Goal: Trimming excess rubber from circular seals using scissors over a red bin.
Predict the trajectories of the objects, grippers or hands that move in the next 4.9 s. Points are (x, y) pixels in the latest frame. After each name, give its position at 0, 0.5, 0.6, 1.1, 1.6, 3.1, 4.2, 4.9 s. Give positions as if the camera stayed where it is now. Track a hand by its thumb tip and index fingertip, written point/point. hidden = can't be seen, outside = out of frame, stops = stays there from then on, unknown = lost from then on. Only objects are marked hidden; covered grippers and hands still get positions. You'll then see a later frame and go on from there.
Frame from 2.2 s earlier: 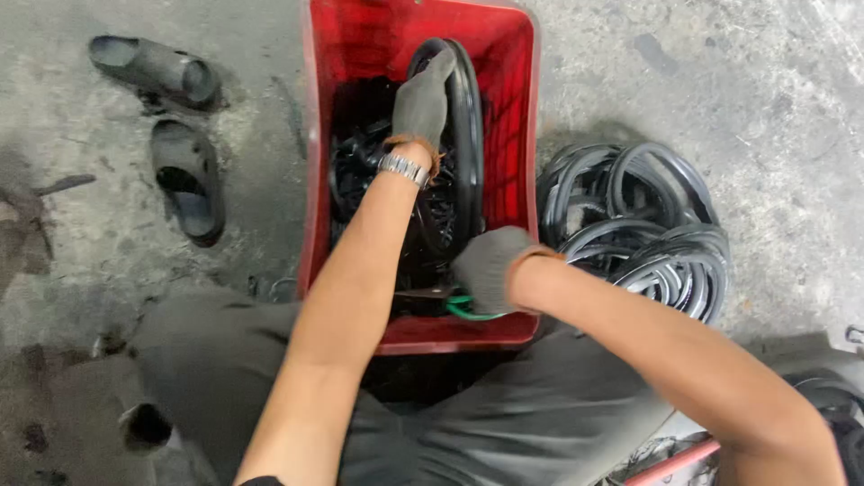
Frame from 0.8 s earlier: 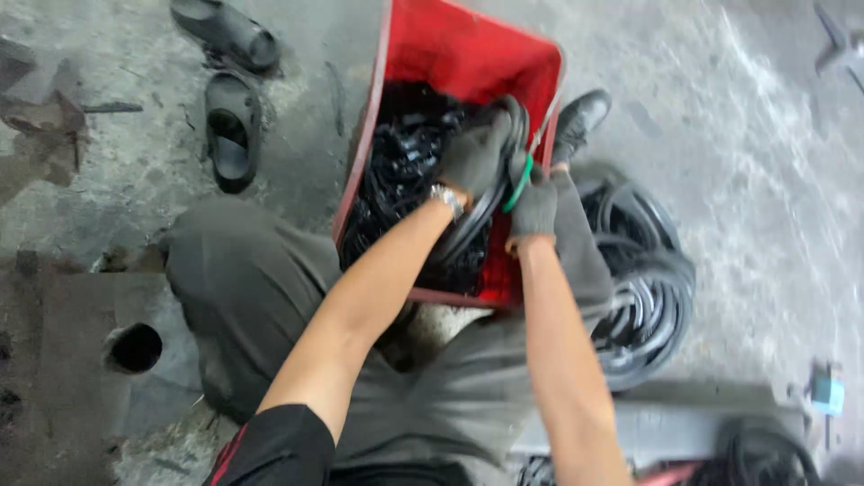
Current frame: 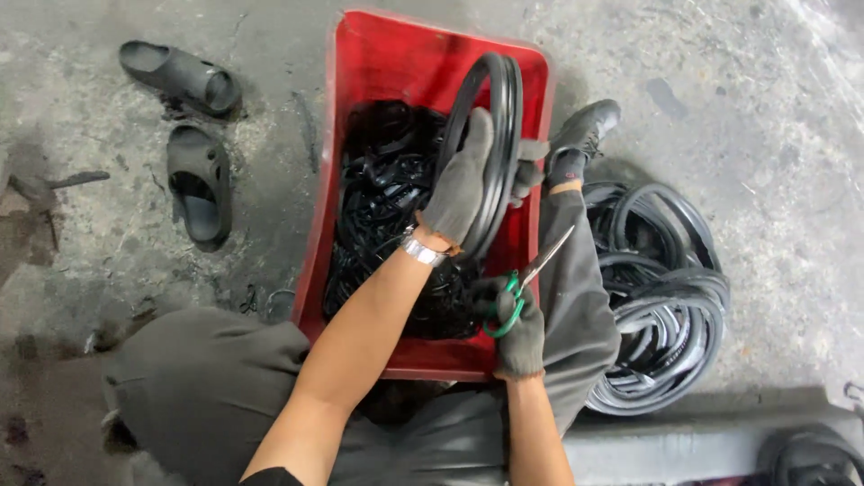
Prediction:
black rubber ring seal: (483, 155) (478, 184) (471, 194) (481, 339) (492, 248) (457, 303) (422, 446) (464, 286)
green-handled scissors: (524, 281) (521, 279) (517, 277) (540, 289) (614, 312) (639, 334) (538, 269) (526, 302)
left hand: (477, 116)/(542, 153) (452, 185)/(479, 204) (464, 184)/(473, 170) (417, 318)/(432, 268) (321, 312)/(356, 253) (309, 280)/(316, 256) outside/(350, 457) (455, 249)/(495, 263)
right hand: (497, 292)/(485, 285) (506, 277)/(493, 278) (504, 281)/(495, 275) (539, 284)/(510, 284) (600, 299)/(591, 277) (630, 336)/(599, 306) (541, 252)/(512, 273) (521, 333)/(538, 315)

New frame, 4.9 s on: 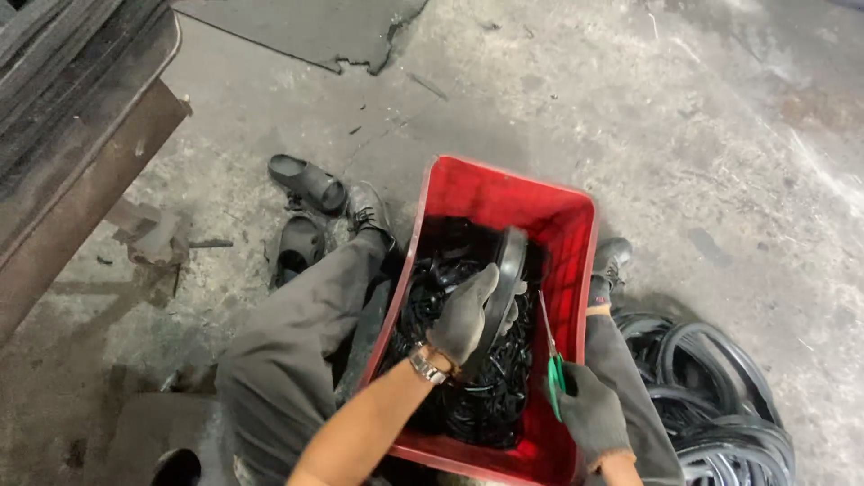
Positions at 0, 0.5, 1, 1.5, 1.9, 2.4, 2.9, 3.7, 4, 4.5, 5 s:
black rubber ring seal: (497, 305) (509, 315) (504, 320) (507, 327) (487, 319) (504, 292) (477, 298) (479, 293) (478, 295) stops
green-handled scissors: (552, 354) (567, 366) (551, 371) (554, 381) (526, 397) (541, 394) (523, 380) (518, 420) (511, 423) (506, 417) (507, 411)
left hand: (492, 271)/(523, 290) (503, 291)/(534, 298) (500, 274)/(525, 277) (497, 261)/(530, 305) (482, 246)/(518, 255) (498, 236)/(534, 245) (466, 264)/(497, 290) (467, 270)/(505, 286) (460, 264)/(504, 278) stops
right hand: (547, 381)/(564, 371) (559, 385)/(566, 385) (557, 388)/(547, 387) (558, 400)/(546, 390) (531, 418)/(529, 407) (538, 412)/(533, 406) (530, 400)/(533, 394) (515, 447)/(534, 425) (503, 446)/(526, 427) (496, 436)/(520, 421) (496, 430)/(519, 416)

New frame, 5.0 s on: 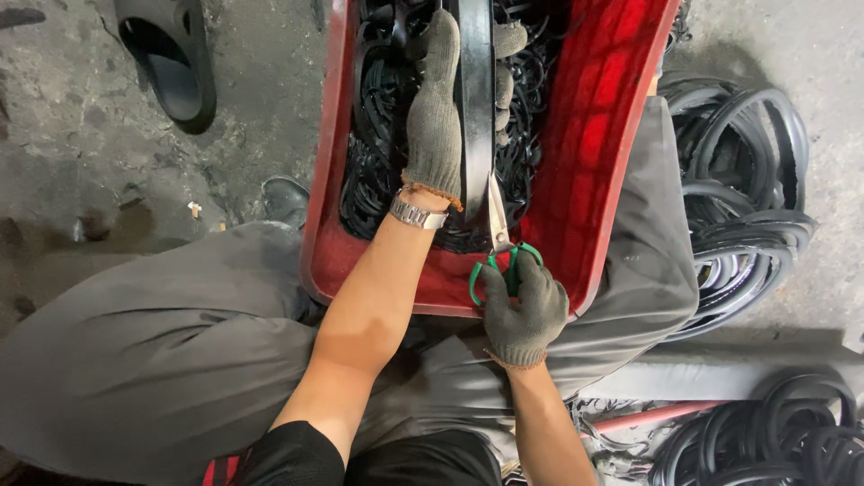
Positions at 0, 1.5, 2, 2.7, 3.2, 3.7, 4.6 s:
black rubber ring seal: (474, 101) (491, 102) (496, 100) (496, 98) (496, 96) (491, 94) (481, 112)
green-handled scissors: (501, 246) (513, 231) (519, 229) (525, 215) (528, 203) (526, 194) (517, 213)
left hand: (440, 14)/(517, 37) (471, 41)/(522, 70) (486, 48)/(523, 65) (496, 60)/(528, 90) (500, 63)/(529, 112) (493, 64)/(523, 116) (465, 59)/(518, 80)
right hand: (485, 265)/(515, 254) (495, 257)/(526, 248) (501, 252)/(537, 235) (508, 238)/(543, 219) (515, 226)/(545, 214) (515, 217)/(536, 214) (515, 237)/(537, 224)

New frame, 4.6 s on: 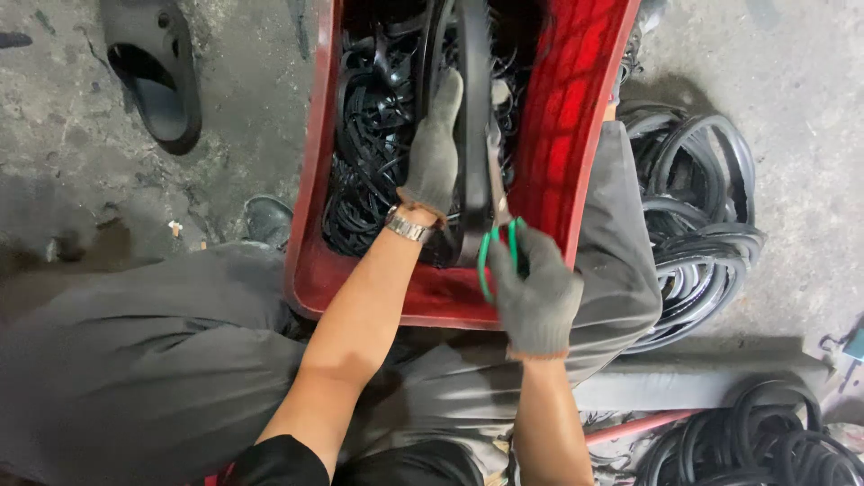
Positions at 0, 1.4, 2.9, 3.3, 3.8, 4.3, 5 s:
black rubber ring seal: (466, 124) (473, 131) (467, 133) (468, 131) (473, 141) (478, 101) (462, 87)
green-handled scissors: (501, 219) (500, 227) (513, 189) (517, 185) (510, 243) (492, 231) (477, 201)
left hand: (451, 75)/(499, 96) (476, 73)/(499, 116) (480, 84)/(519, 109) (480, 89)/(514, 93) (475, 61)/(526, 69) (469, 56)/(526, 86) (444, 47)/(493, 76)
right hand: (499, 242)/(520, 229) (486, 251)/(517, 235) (506, 210)/(525, 207) (515, 207)/(530, 206) (503, 268)/(522, 253) (480, 254)/(511, 234) (459, 221)/(489, 207)

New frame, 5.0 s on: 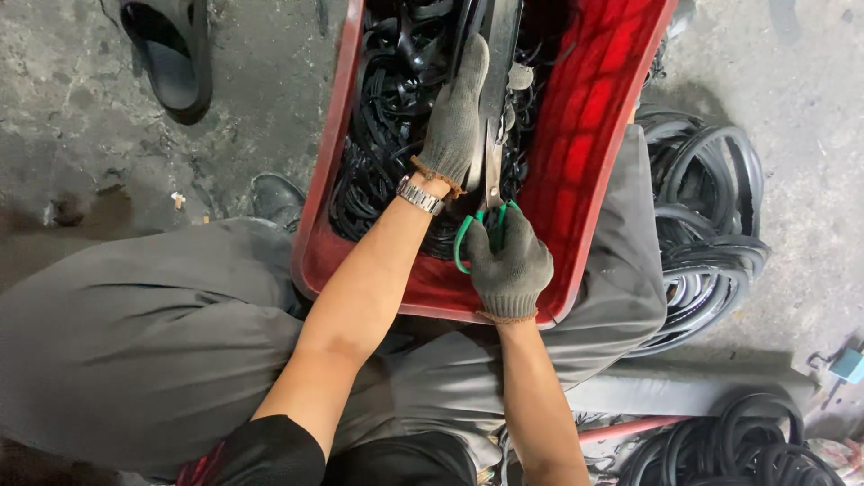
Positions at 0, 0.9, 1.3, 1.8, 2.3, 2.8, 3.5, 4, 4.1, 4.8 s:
black rubber ring seal: (489, 88) (504, 100) (506, 101) (508, 105) (508, 109) (505, 109) (507, 102) (505, 105) (505, 106) (501, 123)
green-handled scissors: (491, 203) (496, 206) (501, 202) (504, 202) (508, 200) (512, 196) (524, 176) (531, 165) (531, 161) (514, 231)
left hand: (476, 46)/(519, 78) (493, 65)/(522, 96) (495, 67)/(517, 109) (503, 79)/(517, 123) (503, 81)/(519, 123) (502, 87)/(523, 126) (507, 84)/(541, 122) (509, 87)/(534, 115) (508, 89)/(536, 115) (499, 70)/(518, 78)
right hand: (472, 222)/(503, 209) (478, 223)/(504, 213) (483, 221)/(505, 212) (487, 220)/(508, 213) (491, 220)/(512, 215) (499, 214)/(515, 214) (512, 195)/(525, 195) (522, 179)/(533, 185) (523, 175)/(534, 182) (506, 250)/(522, 242)

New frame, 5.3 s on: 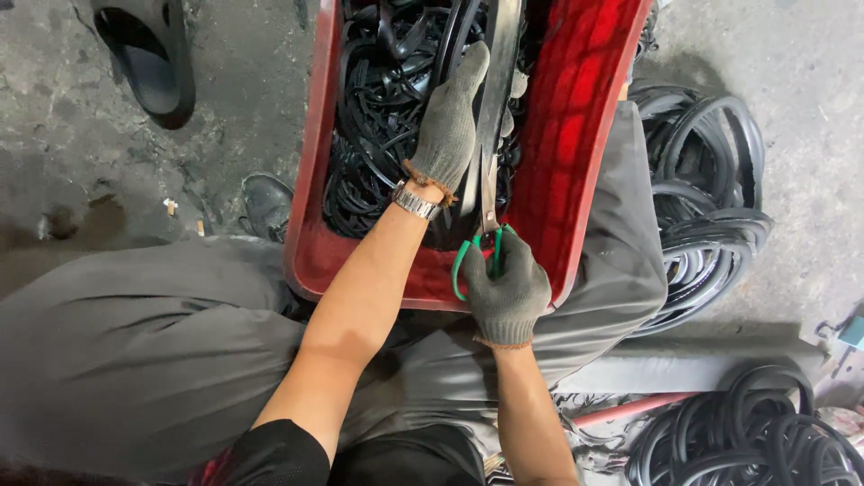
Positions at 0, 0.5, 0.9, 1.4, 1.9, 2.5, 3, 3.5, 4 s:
black rubber ring seal: (486, 111) (490, 105) (489, 106) (490, 106) (489, 113) (475, 124) (472, 125) (507, 95) (492, 91)
green-handled scissors: (489, 225) (492, 214) (492, 206) (498, 197) (504, 189) (495, 202) (484, 223) (494, 227) (484, 201)
left hand: (475, 52)/(511, 72) (485, 57)/(517, 95) (481, 60)/(511, 88) (489, 65)/(486, 128) (491, 65)/(521, 109) (469, 53)/(506, 91) (473, 39)/(500, 55) (502, 50)/(547, 71) (483, 49)/(519, 58)
right hand: (471, 245)/(501, 231) (476, 233)/(499, 226) (478, 226)/(497, 219) (485, 218)/(502, 215) (493, 207)/(507, 205) (485, 222)/(502, 218) (468, 245)/(496, 232) (473, 247)/(506, 230) (464, 219)/(493, 213)

